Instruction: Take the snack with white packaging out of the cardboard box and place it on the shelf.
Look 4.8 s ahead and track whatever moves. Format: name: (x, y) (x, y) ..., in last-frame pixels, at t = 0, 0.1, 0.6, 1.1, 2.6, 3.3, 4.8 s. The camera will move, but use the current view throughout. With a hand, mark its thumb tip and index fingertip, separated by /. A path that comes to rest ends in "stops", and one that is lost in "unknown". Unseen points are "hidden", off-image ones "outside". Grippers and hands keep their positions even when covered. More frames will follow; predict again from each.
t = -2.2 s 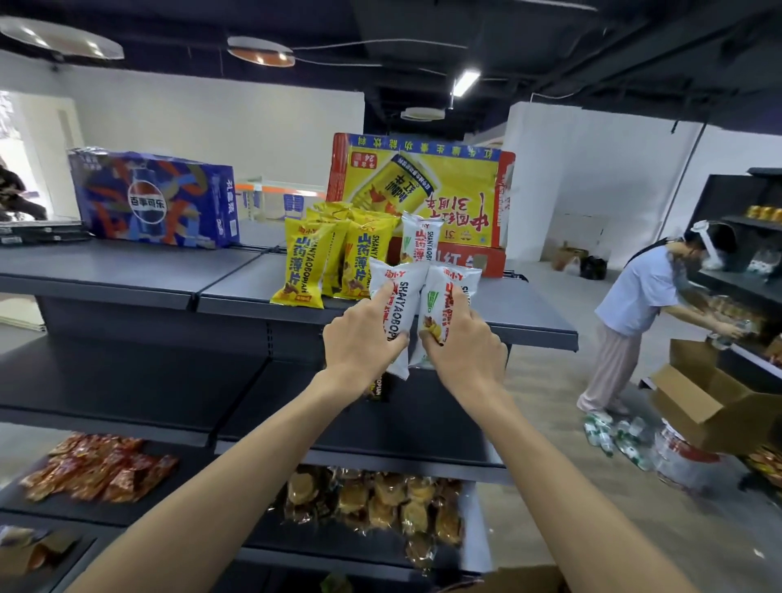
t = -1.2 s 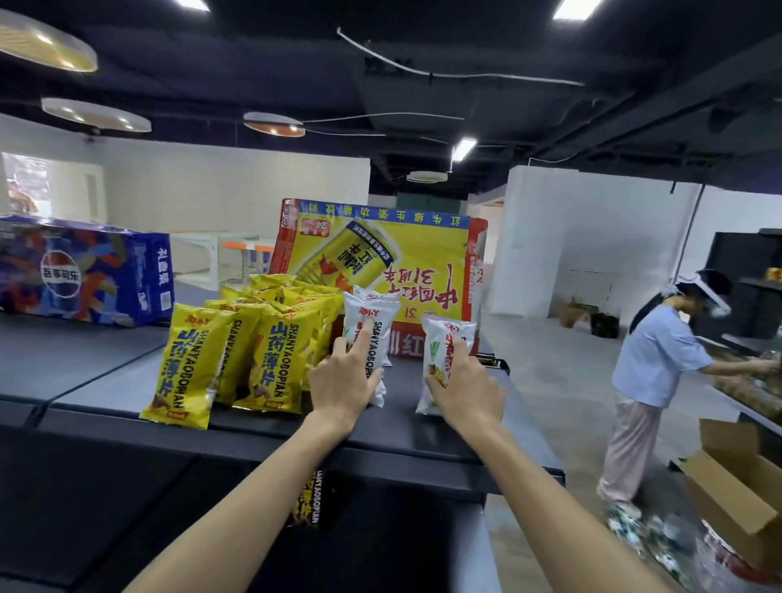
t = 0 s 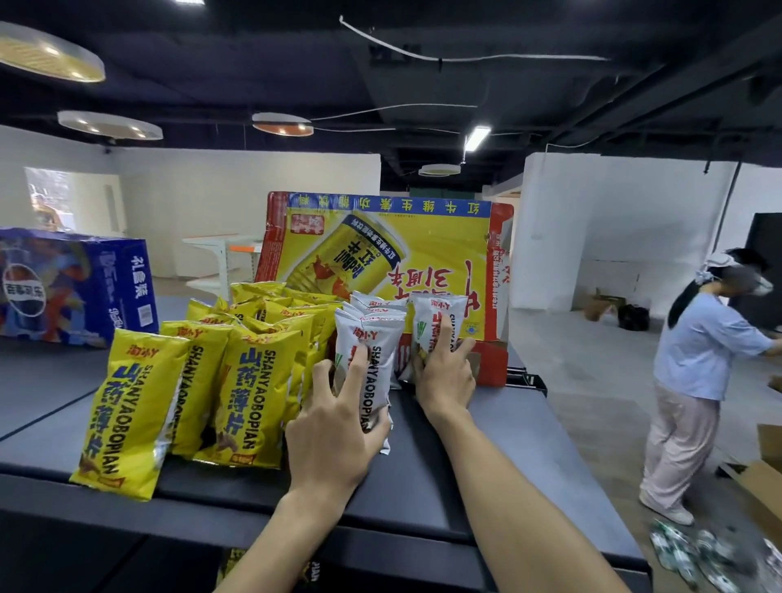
left hand: (385, 415)/(361, 354) (384, 419)/(362, 358) (382, 410)/(363, 361) (356, 454)/(359, 405) outside outside outside
right hand: (420, 353)/(445, 321) (415, 357)/(444, 319) (414, 376)/(442, 340) (423, 401)/(443, 374) outside outside outside

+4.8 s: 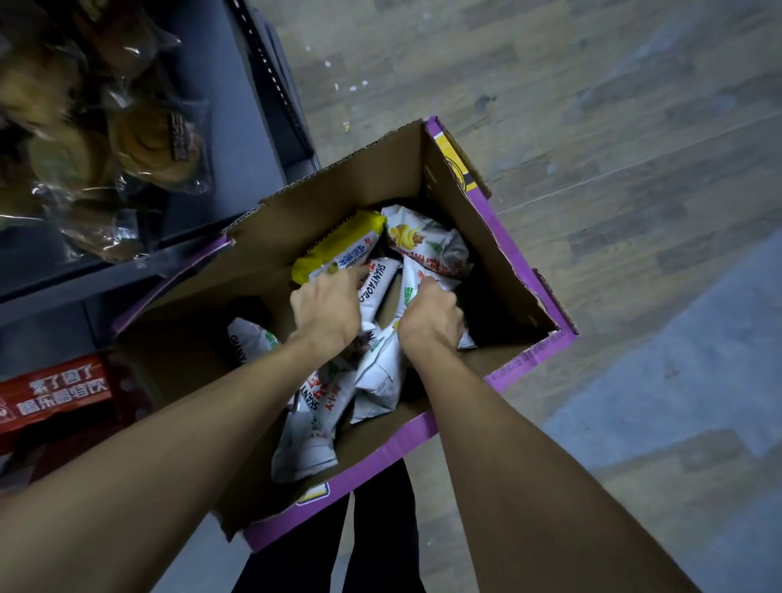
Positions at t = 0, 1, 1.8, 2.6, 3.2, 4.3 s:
white snack bag: (370, 293) (325, 299) (332, 299) (236, 384) hidden hidden
white snack bag: (423, 300) (403, 309) (376, 317) (346, 337) hidden hidden
left hand: (338, 293)/(366, 257) (297, 330)/(314, 271) (348, 330)/(330, 272) (270, 416)/(215, 303) unknown
right hand: (426, 304)/(426, 289) (419, 322)/(421, 290) (362, 347)/(399, 296) (309, 394)/(358, 280) unknown

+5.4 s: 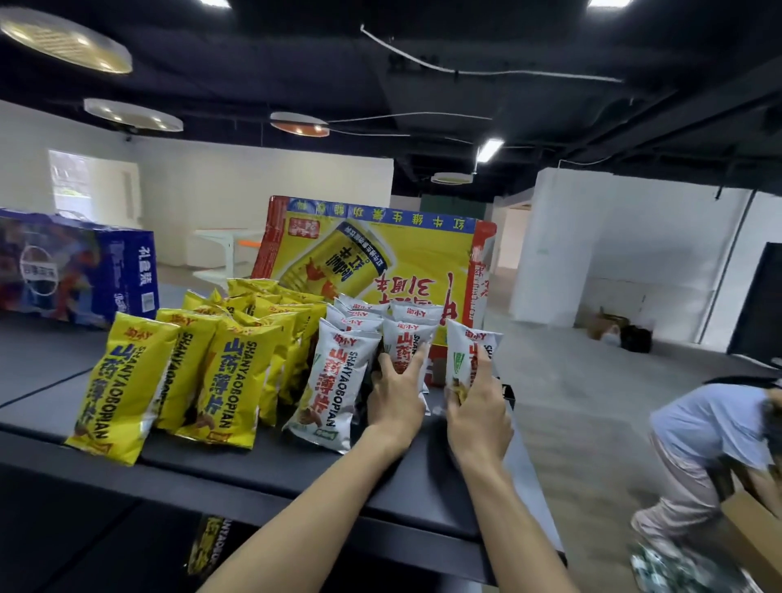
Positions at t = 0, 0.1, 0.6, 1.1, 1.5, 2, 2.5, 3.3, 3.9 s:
white snack bag: (470, 363) (471, 365) (445, 351) (403, 370) (400, 373) (404, 373) (404, 373) (404, 373) hidden
left hand: (411, 395)/(421, 339) (414, 398)/(421, 340) (391, 413)/(406, 374) (340, 426)/(333, 372) (335, 427)/(326, 368) (323, 435)/(328, 385) (363, 448)/(380, 410) outside outside
right hand: (453, 385)/(485, 346) (454, 386)/(487, 346) (423, 365)/(454, 329) (371, 396)/(417, 346) (379, 424)/(414, 366) (375, 449)/(397, 401) (422, 464)/(450, 397) outside outside

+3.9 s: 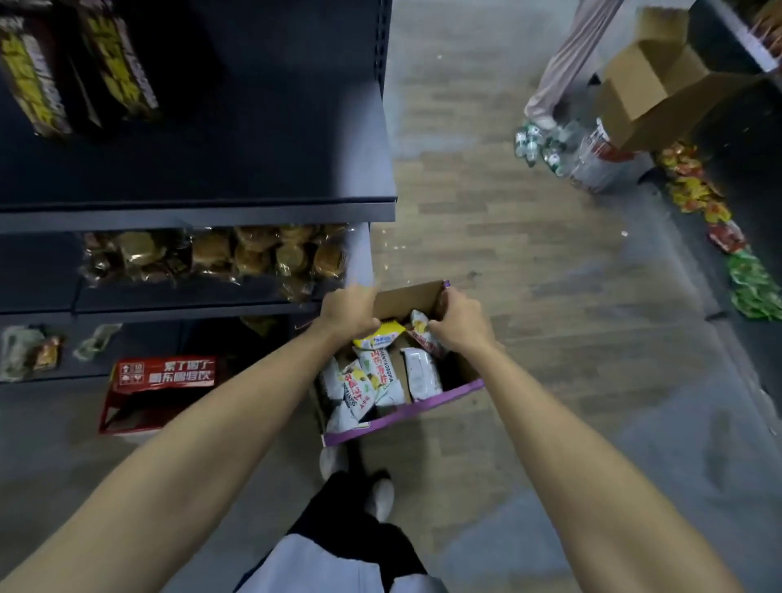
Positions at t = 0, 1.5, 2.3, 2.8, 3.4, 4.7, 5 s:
white snack bag: hidden (355, 386) (389, 368) (383, 371) (384, 368) (372, 354) (362, 347)
white snack bag: hidden (410, 377) (416, 358) (419, 377) (418, 347) (407, 339) (402, 336)
left hand: (374, 317)/(371, 300) (367, 384)/(369, 379) (391, 369)/(382, 351) (388, 377)/(375, 354) (393, 376)/(374, 354) (384, 364)/(360, 340) (376, 357)/(350, 326)
right hand: (431, 321)/(442, 308) (424, 364)/(413, 357) (425, 361)/(405, 349) (430, 375)/(421, 355) (420, 354)/(428, 339) (405, 351)/(407, 317) (400, 352)/(400, 314)

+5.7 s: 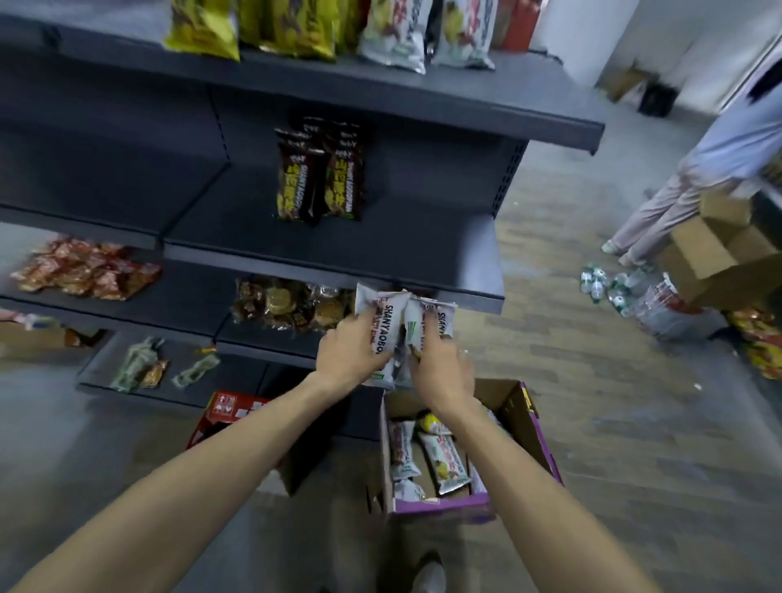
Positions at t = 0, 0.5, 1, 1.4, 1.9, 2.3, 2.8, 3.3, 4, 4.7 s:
white snack bag: (381, 330) (371, 160) (401, 11) outside outside outside outside stops
white snack bag: (429, 337) (438, 177) (495, 33) outside (474, 10) stops
left hand: (393, 341)/(373, 298) (389, 179)/(359, 95) (424, 13)/outside outside (429, 43)/outside (423, 47)/outside (406, 49)/outside (449, 79)/(460, 4) (491, 258)/(491, 242) (436, 453)/(426, 444)
right hand: (411, 349)/(431, 305) (414, 185)/(457, 106) (488, 26)/outside outside (446, 33)/outside (446, 32)/outside (479, 48)/outside (596, 96)/(615, 50) (582, 286)/(589, 271) (512, 458)/(512, 448)

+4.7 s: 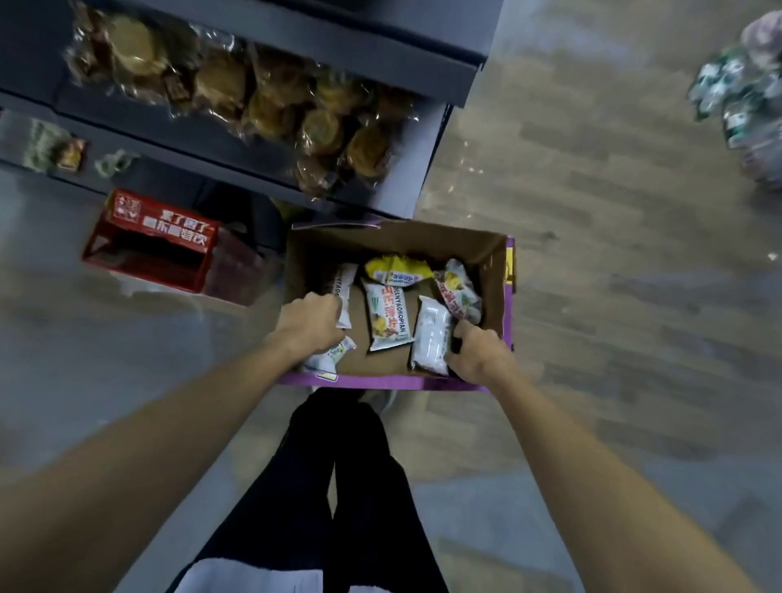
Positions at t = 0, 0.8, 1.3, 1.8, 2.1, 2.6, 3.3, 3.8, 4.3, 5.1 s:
white snack bag: (342, 295) (343, 294) (347, 306) (336, 316) (294, 304) (46, 241) hidden hidden hidden hidden
white snack bag: (387, 315) (386, 309) (393, 321) (396, 313) (361, 306) (143, 254) hidden hidden hidden hidden
left hand: (342, 330)/(335, 314) (355, 305)/(343, 268) (346, 313)/(347, 278) (336, 330)/(326, 274) (294, 323)/(283, 254) (60, 277)/outside unknown
right hand: (448, 352)/(458, 335) (382, 329)/(392, 293) (390, 328)/(398, 307) (392, 326)/(410, 288) (354, 328)/(381, 280) (109, 277)/(164, 216) unknown

